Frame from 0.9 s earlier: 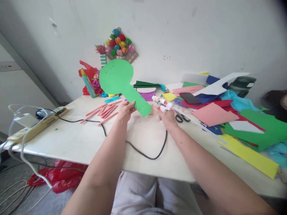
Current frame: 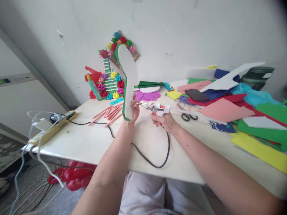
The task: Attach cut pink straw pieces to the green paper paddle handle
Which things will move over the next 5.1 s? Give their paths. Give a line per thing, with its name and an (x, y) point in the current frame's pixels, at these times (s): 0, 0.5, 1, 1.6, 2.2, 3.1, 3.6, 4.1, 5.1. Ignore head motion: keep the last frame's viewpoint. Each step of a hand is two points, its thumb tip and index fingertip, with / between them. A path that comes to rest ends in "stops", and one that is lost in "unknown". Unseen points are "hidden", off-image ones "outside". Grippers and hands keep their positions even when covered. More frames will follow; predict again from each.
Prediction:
green paper paddle: (130, 76) (132, 78) (134, 82) (135, 85) (134, 87) (125, 87) (127, 88) (127, 88) (132, 96)
white hot glue gun: (156, 108) (151, 111) (156, 108) (161, 107) (160, 107) (170, 103) (165, 107) (162, 109) (157, 110)
left hand: (131, 100)/(131, 95) (133, 99)/(137, 96) (138, 100)/(138, 98) (141, 100)/(141, 100) (140, 100)/(140, 100) (138, 102)/(137, 101) (139, 104)/(137, 103) (140, 104)/(137, 103) (142, 108)/(138, 108)
right hand: (150, 115)/(152, 116) (145, 119)/(148, 120) (153, 116)/(155, 119) (159, 114)/(158, 119) (158, 113)/(157, 117) (164, 107)/(164, 111) (158, 112)/(161, 115) (157, 116)/(161, 117) (152, 118)/(157, 118)

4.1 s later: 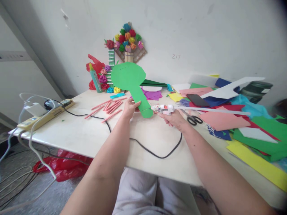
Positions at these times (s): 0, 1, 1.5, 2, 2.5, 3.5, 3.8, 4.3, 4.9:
green paper paddle: (132, 83) (135, 92) (135, 97) (136, 97) (136, 98) (136, 98) (136, 94) (137, 81) (138, 83)
white hot glue gun: (165, 109) (159, 109) (160, 107) (159, 110) (159, 109) (156, 108) (167, 103) (166, 108) (168, 108)
left hand: (143, 102)/(139, 100) (143, 106)/(139, 105) (143, 110)/(139, 110) (142, 110)/(138, 110) (142, 110)/(138, 111) (142, 110)/(138, 109) (142, 106)/(139, 107) (142, 102)/(139, 101) (142, 101)/(139, 101)
right hand: (159, 115)/(162, 116) (153, 117)/(158, 118) (155, 114)/(161, 117) (155, 116)/(161, 119) (155, 116)/(160, 118) (152, 115)/(159, 115) (161, 106)/(164, 110) (165, 112)/(168, 111) (171, 113)/(171, 107)

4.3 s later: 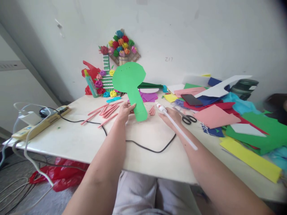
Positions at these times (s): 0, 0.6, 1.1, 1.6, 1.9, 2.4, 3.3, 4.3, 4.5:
green paper paddle: (131, 85) (133, 87) (139, 92) (142, 93) (139, 90) (136, 88) (124, 90) (123, 92) (122, 92)
left hand: (137, 105)/(135, 104) (137, 104)/(134, 104) (139, 108)/(137, 107) (140, 110)/(138, 108) (139, 108)/(136, 107) (140, 108)/(137, 106) (146, 105)/(142, 103) (146, 104)/(145, 103) (147, 104)/(145, 104)
right hand: (160, 114)/(163, 113) (166, 114)/(167, 109) (165, 115)/(166, 111) (166, 114)/(168, 109) (166, 115)/(168, 110) (165, 116)/(166, 111) (157, 106)/(156, 108) (156, 108)/(157, 111) (157, 108)/(158, 111)

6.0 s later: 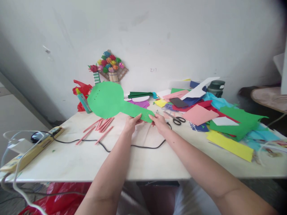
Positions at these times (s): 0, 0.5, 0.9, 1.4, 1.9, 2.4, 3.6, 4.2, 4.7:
green paper paddle: (114, 103) (112, 102) (112, 103) (114, 103) (120, 97) (120, 90) (122, 91) (119, 93) (119, 97)
short pink straw piece: hidden hidden hidden hidden hidden hidden hidden (147, 116) (145, 106)
left hand: (142, 115)/(141, 115) (141, 114)/(140, 115) (141, 114)/(140, 114) (139, 114)/(138, 114) (144, 113)/(146, 114) (141, 115)/(143, 115) (136, 116)/(134, 114) stops
right hand: (149, 115)/(150, 117) (149, 116)/(152, 121) (149, 116)/(152, 120) (147, 116)/(151, 119) (147, 115)/(149, 118) (148, 115)/(148, 118) (147, 112)/(145, 112) (149, 113)/(148, 114) (148, 109)/(148, 109)

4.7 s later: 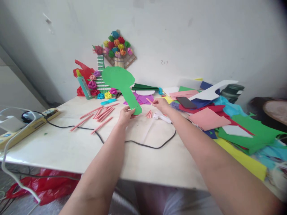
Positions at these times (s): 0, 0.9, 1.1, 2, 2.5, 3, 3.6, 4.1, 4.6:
green paper paddle: (122, 85) (131, 81) (127, 78) (114, 97) (112, 97) (111, 97) (111, 95) (109, 105) (107, 107)
short pink straw piece: (150, 101) (148, 110) (145, 112) (144, 113) stops
left hand: (137, 108)/(135, 107) (145, 112)/(142, 107) (145, 112)/(143, 106) (144, 113)/(140, 114) (144, 113)/(142, 113) (144, 113)/(141, 115) (141, 112)/(139, 112) (137, 111)/(137, 110) (145, 112)/(144, 115)
right hand: (152, 105)/(152, 104) (145, 115)/(146, 115) (143, 117)/(144, 118) stops

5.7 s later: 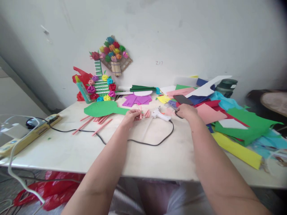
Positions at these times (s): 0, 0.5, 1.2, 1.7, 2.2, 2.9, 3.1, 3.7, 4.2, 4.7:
black-handled scissors: (176, 110) (160, 109) (146, 117) (148, 116) (147, 116) stops
right hand: (176, 113)/(177, 112) (154, 109)/(156, 110) (142, 120)/(145, 119) (143, 117)/(145, 118) (142, 117)/(144, 119) stops

